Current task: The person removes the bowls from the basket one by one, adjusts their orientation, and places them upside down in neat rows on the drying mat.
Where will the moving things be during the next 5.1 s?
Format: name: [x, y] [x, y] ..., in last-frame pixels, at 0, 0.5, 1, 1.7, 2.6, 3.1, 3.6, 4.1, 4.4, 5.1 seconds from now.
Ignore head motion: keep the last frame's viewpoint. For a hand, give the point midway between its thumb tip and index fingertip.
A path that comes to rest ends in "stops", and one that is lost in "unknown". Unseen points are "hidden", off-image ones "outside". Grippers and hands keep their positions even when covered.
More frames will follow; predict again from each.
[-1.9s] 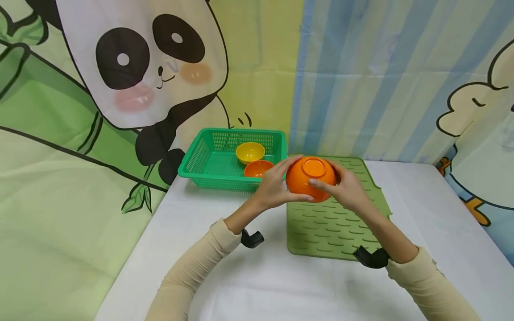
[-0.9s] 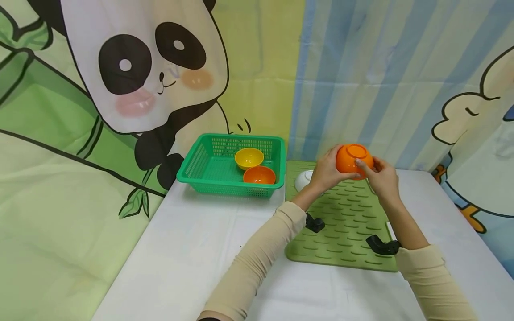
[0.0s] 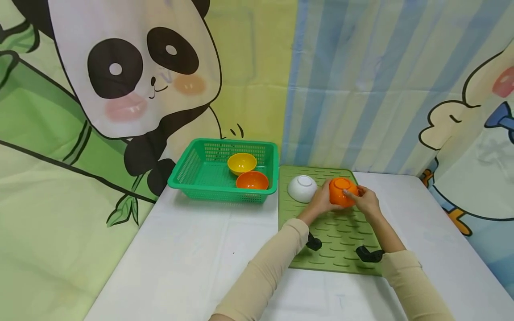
left hand: [338, 193] [336, 195] [337, 197] [336, 198] [321, 210] [247, 128] [234, 149] [233, 159] [234, 161] [236, 163]

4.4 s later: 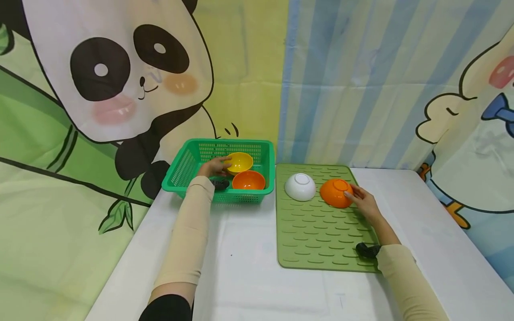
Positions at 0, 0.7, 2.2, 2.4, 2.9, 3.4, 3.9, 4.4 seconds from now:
yellow bowl: [239, 162] [238, 163] [269, 169] [281, 187] [297, 220] [294, 220] [292, 207] [299, 208]
left hand: [229, 161] [231, 163] [256, 165] [269, 182] [284, 212] [280, 211] [278, 200] [286, 199]

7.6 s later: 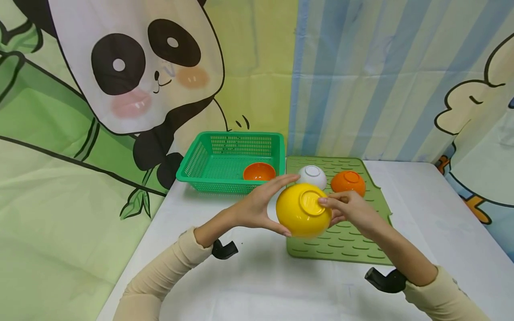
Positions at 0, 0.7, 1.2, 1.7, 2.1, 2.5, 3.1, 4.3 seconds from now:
yellow bowl: [304, 210] [304, 221] [308, 219] [317, 212] [317, 212] [316, 218] [315, 221] [315, 222]
left hand: [294, 207] [296, 219] [300, 219] [309, 212] [312, 212] [310, 218] [310, 222] [310, 223]
right hand: [316, 203] [316, 210] [319, 206] [325, 195] [326, 197] [323, 202] [323, 206] [322, 208]

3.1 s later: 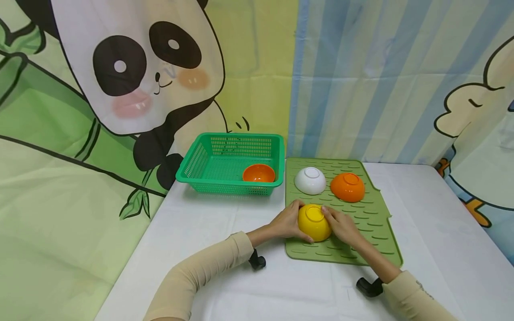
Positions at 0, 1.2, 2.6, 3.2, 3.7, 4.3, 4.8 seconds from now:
left hand: [309, 223] [308, 224] [308, 224] [284, 210] [252, 151] [253, 174] [250, 175]

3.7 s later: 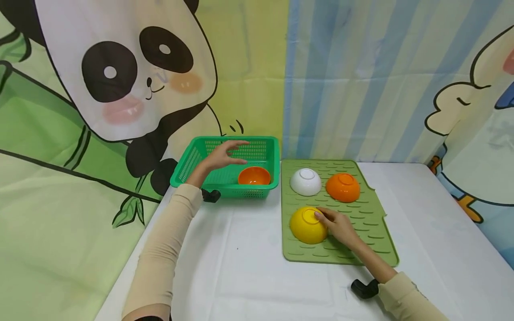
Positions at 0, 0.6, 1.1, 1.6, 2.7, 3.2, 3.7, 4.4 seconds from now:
orange bowl: [255, 177] [255, 177] [254, 177] [252, 175] [265, 182] [274, 215] [283, 225] [283, 220]
left hand: [246, 153] [248, 177] [246, 178] [245, 175] [256, 180] [266, 210] [274, 221] [274, 216]

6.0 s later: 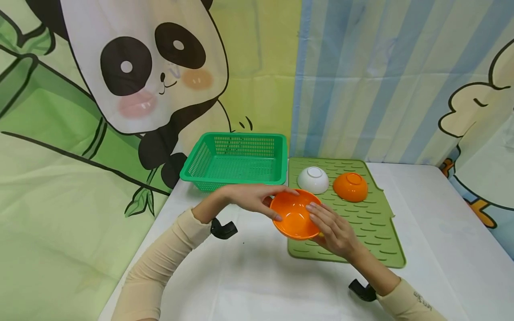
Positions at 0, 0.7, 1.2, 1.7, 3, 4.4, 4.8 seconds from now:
orange bowl: [296, 214] [305, 205] [305, 197] [300, 207] [304, 231] [346, 215] [377, 214]
left hand: [288, 209] [286, 195] [285, 190] [291, 203] [297, 229] [343, 215] [374, 213]
right hand: [307, 227] [313, 209] [316, 205] [313, 208] [313, 225] [360, 203] [387, 202]

